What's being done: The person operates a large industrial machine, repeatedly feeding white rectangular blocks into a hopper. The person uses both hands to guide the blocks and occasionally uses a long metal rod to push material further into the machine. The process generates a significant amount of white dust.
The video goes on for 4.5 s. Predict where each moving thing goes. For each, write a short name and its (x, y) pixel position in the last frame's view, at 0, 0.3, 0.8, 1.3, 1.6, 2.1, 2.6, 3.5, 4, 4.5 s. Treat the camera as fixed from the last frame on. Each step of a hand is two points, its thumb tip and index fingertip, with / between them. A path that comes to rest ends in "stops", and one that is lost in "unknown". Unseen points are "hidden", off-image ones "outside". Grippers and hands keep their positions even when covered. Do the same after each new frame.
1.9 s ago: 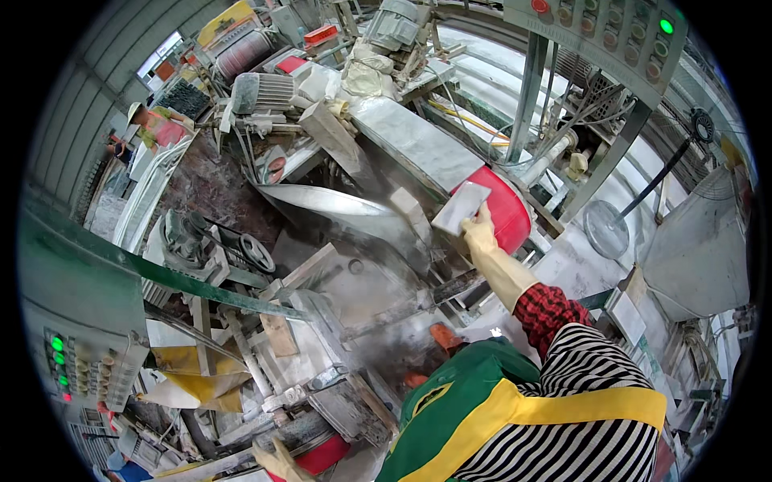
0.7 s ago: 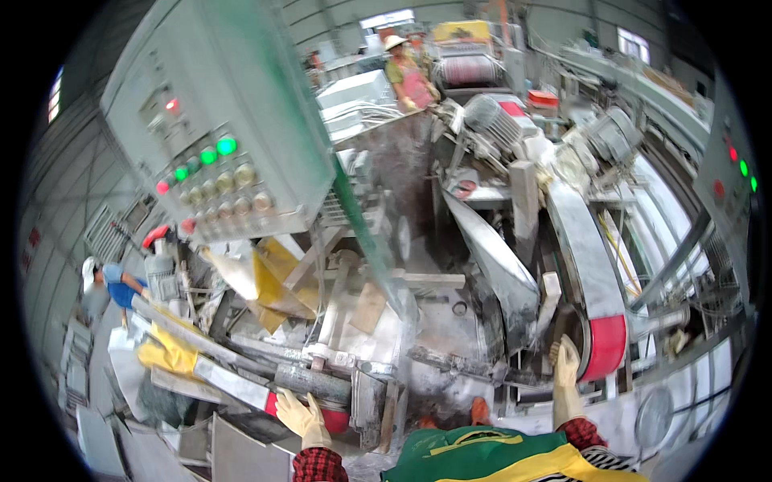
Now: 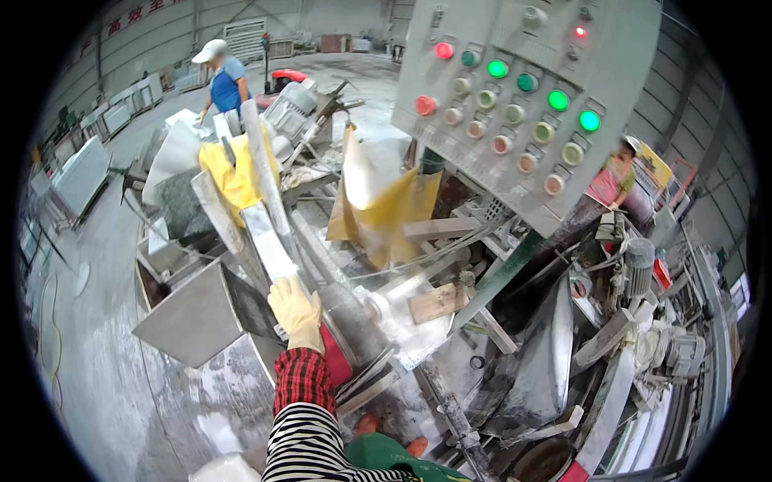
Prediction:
white rectangular stone block: (287, 281) (296, 298) (403, 362) (554, 448) (573, 470) (573, 476) (587, 446) hidden hidden hidden
left hand: (317, 294)/(297, 278) (322, 312)/(305, 296) (414, 379)/(405, 348) (428, 384)/(446, 362) (322, 311)/(309, 289) (325, 318)/(313, 295) (330, 333)/(317, 313) (331, 308)/(318, 292) (335, 313)/(321, 297) (337, 318)/(324, 300)
right hand: (510, 458)/(507, 456) (490, 449)/(488, 446) (463, 417)/(456, 410) (544, 450)/(559, 454) (567, 470)/(573, 479) outside (549, 442)/(551, 434) (499, 449)/(497, 449) (495, 457)/(493, 457) (492, 460)/(490, 459)

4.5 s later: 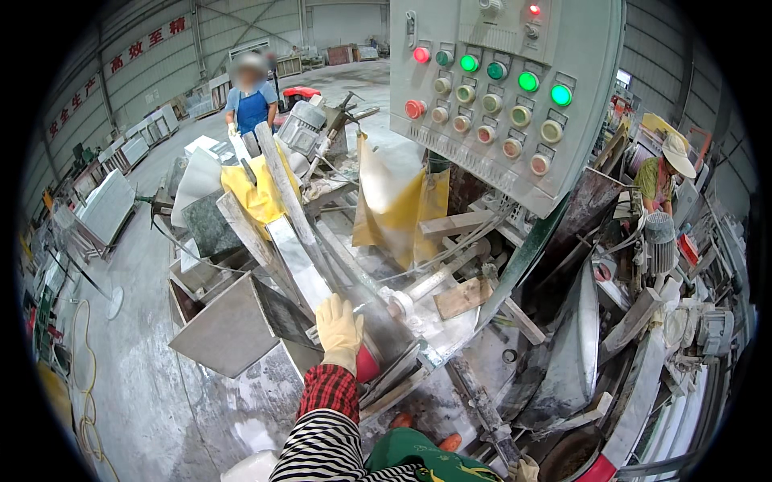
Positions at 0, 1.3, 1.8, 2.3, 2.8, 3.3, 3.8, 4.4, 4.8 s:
white rectangular stone block: hidden (332, 315) (324, 301) (335, 315) (512, 379) (589, 456) (604, 462) (604, 461) (608, 457)
left hand: (361, 317)/(347, 302) (370, 333)/(356, 311) (369, 309)/(346, 286) (366, 337)/(350, 316) (501, 412)/(527, 379) (370, 320)/(362, 302) (351, 324)/(340, 301) (360, 329)/(346, 306) (362, 329)/(348, 307)
right hand: (523, 452)/(522, 452) (517, 454)/(516, 453) (521, 451)/(521, 449) (516, 451)/(516, 448) (514, 395)/(512, 382) (586, 460)/(598, 456) (603, 462)/(610, 463) (606, 472)/(609, 473) (574, 450)/(581, 443)

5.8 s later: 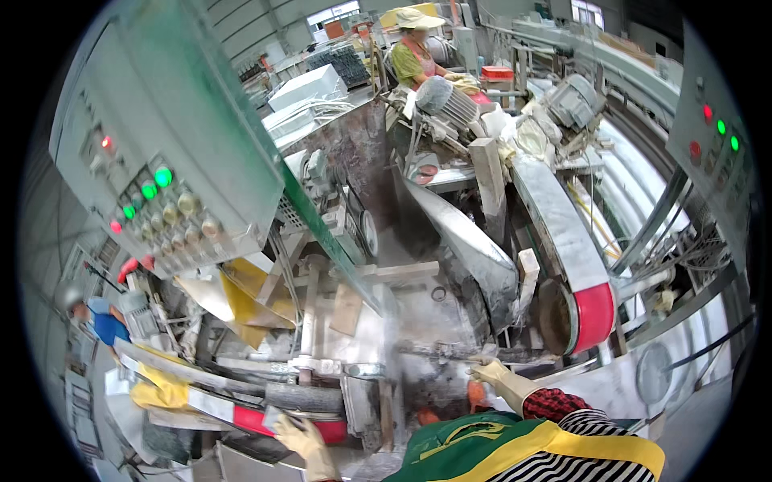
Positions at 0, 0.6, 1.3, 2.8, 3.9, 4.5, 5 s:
white rectangular stone block: (277, 421) (475, 318) (594, 293) (590, 283) (590, 283) hidden hidden
left hand: (303, 421)/(279, 416) (408, 372)/(398, 338) (282, 409)/(259, 411) (281, 403)/(268, 402) (294, 409)/(275, 406) (305, 410)/(280, 405) (313, 411)/(286, 405)
right hand: (470, 366)/(468, 359) (477, 333)/(483, 309) (586, 302)/(607, 299) (504, 372)/(501, 362) (510, 380)/(509, 371) (514, 373)/(512, 368) (513, 375)/(512, 366)

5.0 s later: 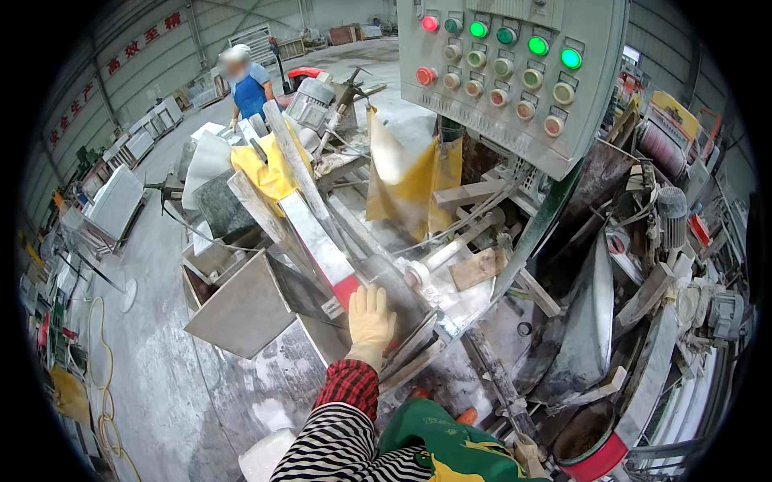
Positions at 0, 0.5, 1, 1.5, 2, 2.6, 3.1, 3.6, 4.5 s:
white rectangular stone block: (370, 295) (373, 300) (377, 306) (381, 310) (384, 317) (387, 324) (390, 329) (414, 320) (483, 345)
left hand: (394, 314)/(383, 288) (396, 321)/(388, 296) (399, 328)/(391, 301) (401, 333)/(395, 307) unknown
right hand: (513, 439)/(517, 432) (513, 439)/(518, 431) (511, 441)/(514, 433) (508, 443)/(513, 433) (508, 441)/(509, 434) (507, 442)/(511, 435) (507, 442)/(510, 435) (508, 440)/(509, 432) (490, 365)/(494, 351)

